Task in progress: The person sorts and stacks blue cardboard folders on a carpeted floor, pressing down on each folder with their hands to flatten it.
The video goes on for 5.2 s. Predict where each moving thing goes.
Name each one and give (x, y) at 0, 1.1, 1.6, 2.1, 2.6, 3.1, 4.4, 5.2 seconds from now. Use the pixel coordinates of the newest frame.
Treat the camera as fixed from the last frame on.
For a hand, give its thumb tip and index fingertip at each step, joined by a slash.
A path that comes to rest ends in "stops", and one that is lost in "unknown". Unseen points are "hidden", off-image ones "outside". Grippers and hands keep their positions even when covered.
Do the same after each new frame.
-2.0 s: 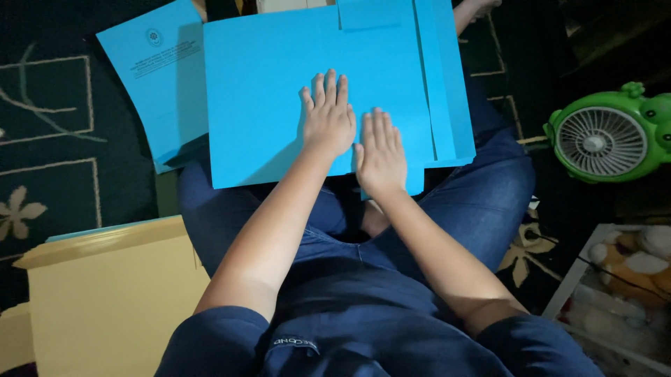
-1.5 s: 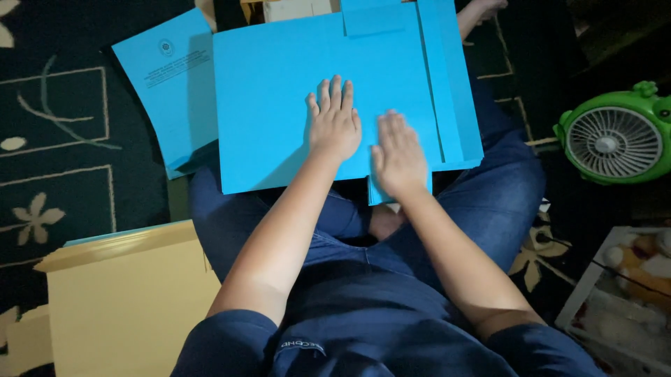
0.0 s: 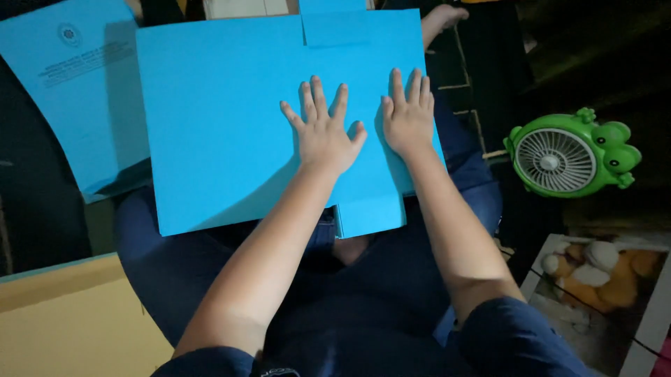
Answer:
unfolded blue cardboard folder: (291, 117) (283, 120) (279, 121) (288, 120) (280, 121) (287, 122) (305, 119) (305, 119)
left hand: (361, 124)/(342, 87) (360, 129)/(343, 91) (361, 126)/(341, 87) (362, 123)/(342, 85) (360, 124)/(340, 85) (361, 123)/(342, 86) (352, 123)/(325, 87) (349, 117)/(321, 86)
right hand: (385, 101)/(398, 73) (398, 87)/(409, 65) (383, 50)/(392, 23) (401, 145)/(411, 115) (385, 55)/(397, 27) (396, 118)/(405, 87) (334, 54)/(341, 27) (357, 52)/(365, 19)

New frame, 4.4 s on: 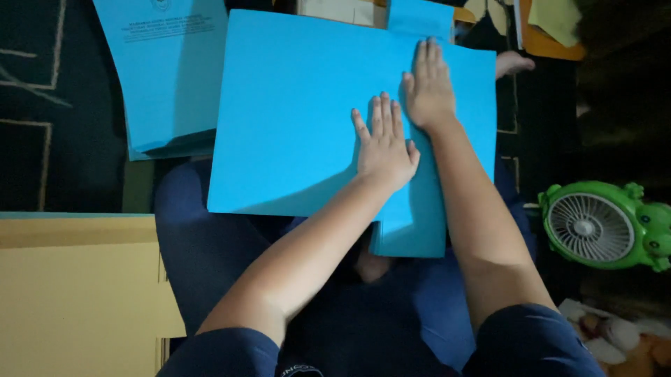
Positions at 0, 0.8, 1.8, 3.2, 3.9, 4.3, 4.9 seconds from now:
left hand: (412, 141)/(395, 101) (408, 135)/(390, 99) (416, 56)/(408, 26) (357, 165)/(360, 130) (378, 158)/(361, 127) (421, 95)/(419, 61) (424, 82)/(422, 45)
right hand: (408, 71)/(421, 48) (431, 75)/(446, 45) (451, 54)/(469, 28) (365, 43)/(381, 13) (447, 153)/(475, 125) (438, 185)/(473, 152) (437, 93)/(466, 64)

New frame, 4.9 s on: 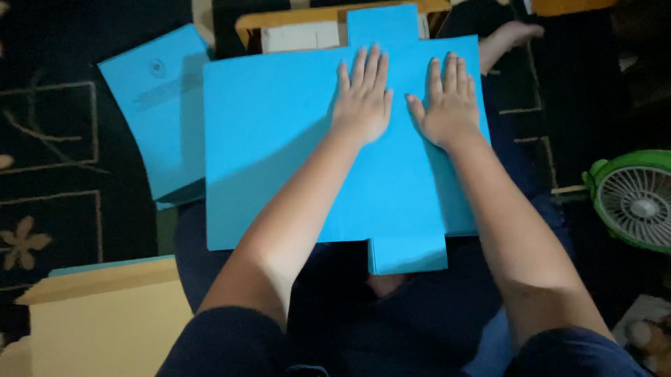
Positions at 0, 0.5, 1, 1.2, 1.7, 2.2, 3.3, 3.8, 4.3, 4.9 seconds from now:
left hand: (393, 91)/(384, 55) (345, 219)/(338, 185) (236, 191)/(211, 182) (218, 181)/(214, 177) (193, 158)/(215, 159) (190, 141)/(219, 145) (244, 251)/(265, 232) (238, 259)/(237, 252) (357, 210)/(363, 185) (399, 174)/(395, 137)
right hand: (410, 99)/(437, 61) (372, 182)/(388, 147) (326, 148)/(326, 114) (314, 117)/(320, 86) (499, 126)/(504, 122) (519, 130)/(488, 139) (243, 65)/(248, 49) (223, 60)/(237, 57) (468, 136)/(476, 115) (471, 132)/(482, 119)

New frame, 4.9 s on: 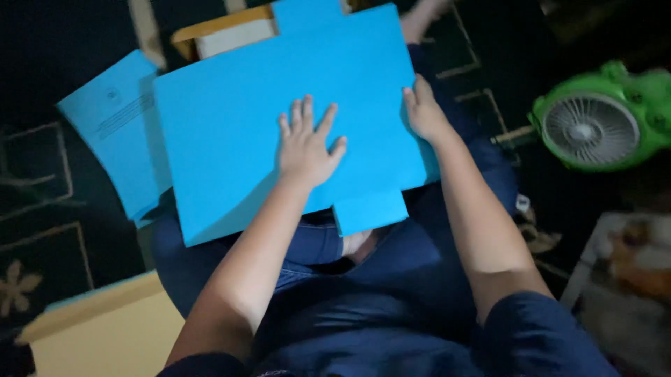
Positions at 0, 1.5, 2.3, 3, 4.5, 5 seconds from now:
unfolded blue cardboard folder: (296, 124) (244, 144) stops
blue folder with printed emblem: (122, 134) (122, 134) (115, 144) (116, 142) (346, 111) (346, 111)
left hand: (342, 139)/(332, 106) (149, 204)/(129, 216) (133, 209)/(122, 215) (123, 206)/(116, 207) (281, 170)/(273, 141) (293, 180)/(280, 140)
right hand: (404, 88)/(414, 75) (176, 199)/(165, 176) (173, 197)/(175, 179) (175, 190)/(173, 179) (408, 138)/(414, 110) (407, 140)/(415, 111)

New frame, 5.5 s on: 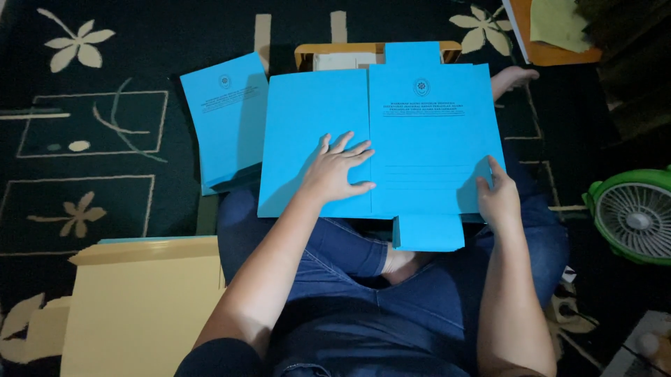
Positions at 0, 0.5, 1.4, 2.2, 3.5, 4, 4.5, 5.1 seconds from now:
blue folder with printed emblem: (434, 141) (434, 139) (435, 140) (379, 136) (380, 145) stops
left hand: (373, 187)/(376, 154) (373, 189)/(376, 154) (374, 189)/(375, 154) (360, 177)/(373, 157) (352, 144)/(351, 123) (369, 152)/(357, 124) (371, 153)/(362, 126) (373, 152)/(362, 123)
right hand: (480, 178)/(492, 158) (480, 180)/(491, 159) (480, 185)/(487, 179) (381, 176)/(385, 158) (357, 107)/(363, 84) (398, 200)/(402, 181) (427, 204)/(442, 218) (384, 180)/(403, 158)

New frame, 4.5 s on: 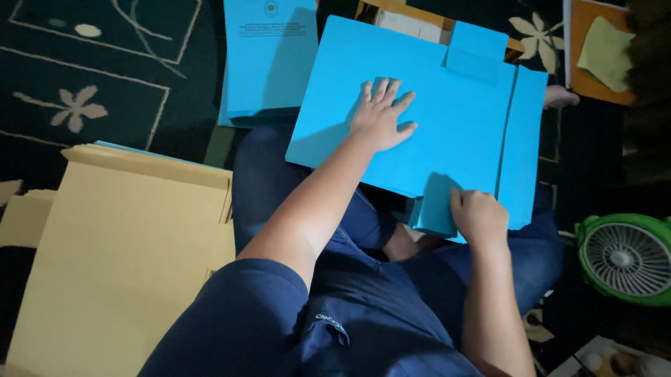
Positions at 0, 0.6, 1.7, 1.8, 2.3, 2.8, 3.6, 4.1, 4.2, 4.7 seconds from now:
left hand: (416, 125)/(413, 95) (419, 125)/(414, 92) (415, 128)/(421, 107) (415, 127)/(421, 108) (414, 124)/(423, 102) (415, 121)/(421, 96) (418, 113)/(417, 87) (431, 64)/(428, 42) stops
right hand: (450, 190)/(458, 208) (420, 155)/(443, 139) (437, 134)/(455, 114) (440, 118)/(459, 99) (438, 70)/(457, 46) (438, 59)/(461, 39) (440, 168)/(475, 151) (443, 148)/(483, 131) (451, 116)/(493, 100) (443, 69)/(470, 49)

